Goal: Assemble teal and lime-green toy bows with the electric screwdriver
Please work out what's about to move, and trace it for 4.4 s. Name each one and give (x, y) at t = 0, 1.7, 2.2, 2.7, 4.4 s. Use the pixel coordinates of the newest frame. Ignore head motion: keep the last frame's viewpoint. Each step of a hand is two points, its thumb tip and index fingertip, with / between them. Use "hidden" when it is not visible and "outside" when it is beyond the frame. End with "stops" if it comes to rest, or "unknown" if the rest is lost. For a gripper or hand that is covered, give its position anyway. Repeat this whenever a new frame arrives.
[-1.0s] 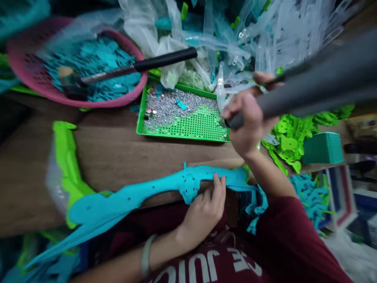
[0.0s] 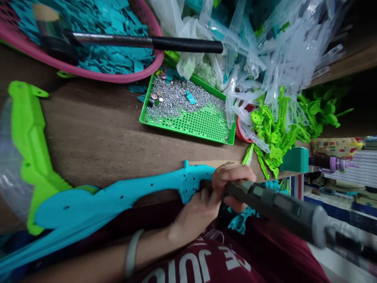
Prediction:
grey electric screwdriver: (271, 206) (296, 101) (298, 122) (301, 149) hidden
teal and lime-green toy bow: (188, 182) (178, 185) hidden hidden (177, 186)
left hand: (210, 198)/(214, 194) (229, 196)/(234, 187) unknown
right hand: (229, 198)/(224, 174) (254, 103)/(263, 93) unknown

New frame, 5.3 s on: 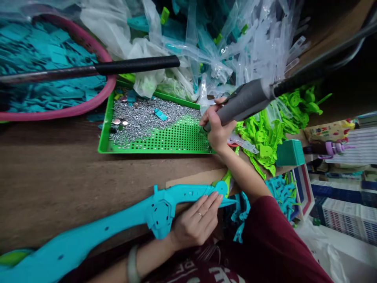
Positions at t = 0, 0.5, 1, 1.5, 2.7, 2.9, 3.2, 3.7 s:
grey electric screwdriver: (240, 104) (302, 208) (292, 188) (248, 111) (308, 248) (323, 255) outside (253, 103)
teal and lime-green toy bow: (160, 212) (160, 211) (160, 214) (157, 219) (159, 217) (159, 216) (171, 232) (166, 232)
left hand: (216, 220)/(218, 209) (215, 219)/(218, 212) (217, 213)/(224, 206) (216, 218)/(224, 206) (218, 206)/(229, 197) (221, 208)/(227, 197) (244, 224)/(246, 220) (177, 162)/(179, 157)
right hand: (210, 109)/(217, 101) (253, 201)/(264, 181) (244, 200)/(243, 181) (214, 116)/(223, 104) (255, 229)/(269, 210) (267, 235)/(281, 214) (323, 266)/(344, 240) (231, 112)/(231, 102)

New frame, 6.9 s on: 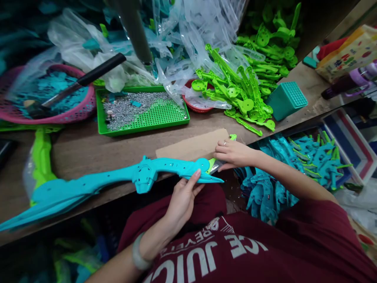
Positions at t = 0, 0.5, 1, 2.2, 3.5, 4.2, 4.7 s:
grey electric screwdriver: (135, 30) (135, 30) (135, 30) (185, 73) (195, 62) stops
teal and lime-green toy bow: (144, 174) (134, 184) (132, 176) (106, 196) (48, 198) (40, 199) (43, 201)
left hand: (201, 171)/(199, 173) (199, 179)/(200, 180) (196, 171)/(198, 170) (55, 229)/(88, 216) (117, 223)/(122, 212) (115, 219)/(112, 223) (116, 219)/(116, 215)
right hand: (218, 173)/(215, 158) (215, 167)/(206, 157) (216, 166)/(212, 154) (161, 101)/(160, 72) (146, 199)/(112, 186) (135, 210)/(110, 189) (132, 210)/(109, 189)

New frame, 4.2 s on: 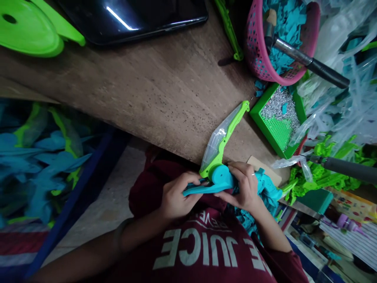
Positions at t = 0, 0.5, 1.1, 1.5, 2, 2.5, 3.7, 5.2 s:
grey electric screwdriver: (348, 168) (348, 168) (348, 168) (348, 168) (348, 168) (348, 168) (348, 168) outside
teal and lime-green toy bow: (260, 182) (261, 184) (266, 186) (259, 186) (270, 190) (267, 198) (270, 186) (294, 187)
left hand: (203, 187)/(198, 187) (206, 189)/(200, 180) (215, 185)/(214, 178) (208, 183)/(207, 171) (213, 184)/(217, 175) (213, 188)/(212, 174) (219, 177)/(211, 170) (275, 183)/(259, 165)
right hand: (216, 193)/(227, 167) (216, 192)/(228, 167) (223, 186)/(228, 158) (227, 142)/(226, 122) (228, 186)/(227, 172) (238, 163)/(223, 141) (284, 174)/(280, 161) (353, 166)/(351, 151)

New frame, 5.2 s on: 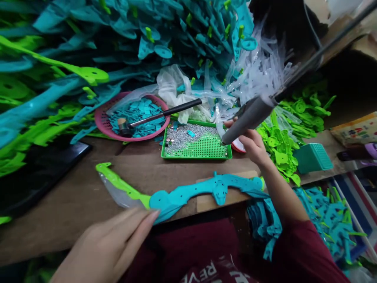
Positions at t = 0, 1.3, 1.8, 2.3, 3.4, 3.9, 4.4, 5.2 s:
grey electric screwdriver: (250, 118) (232, 109) (232, 183) (224, 213) (222, 113) (213, 194) (208, 193) (221, 111)
teal and lime-green toy bow: (220, 187) (215, 186) (210, 189) (209, 186) (210, 186) (210, 190) (209, 190) (213, 186)
left hand: (170, 209)/(175, 196) (172, 213)/(177, 197) (171, 213)/(177, 198) (171, 214)/(178, 198) (161, 216)/(153, 203) (145, 227)/(147, 229) (143, 226)/(146, 229) (146, 224)/(147, 229)
right hand: (238, 139)/(234, 128) (209, 118)/(212, 110) (186, 196)/(194, 176) (186, 226)/(186, 205) (195, 122)/(202, 115) (162, 212)/(166, 186) (174, 198)/(169, 176) (193, 123)/(200, 118)

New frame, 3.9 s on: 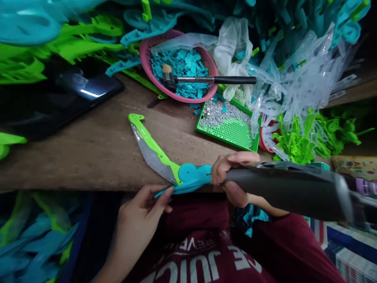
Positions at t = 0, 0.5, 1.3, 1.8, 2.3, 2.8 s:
grey electric screwdriver: (286, 189) (268, 184) (278, 101) (275, 128) (272, 173) (281, 102)
right hand: (224, 189)/(235, 165) (233, 178)/(229, 153) (249, 104)/(251, 101) unknown

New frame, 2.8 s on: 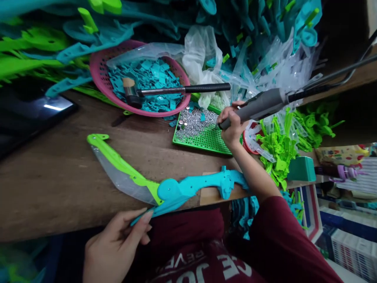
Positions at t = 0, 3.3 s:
grey electric screwdriver: (255, 108) (301, 131)
left hand: (148, 215)/(145, 214) (237, 183)/(228, 170)
right hand: (230, 111)/(233, 106) (278, 143)/(281, 136)

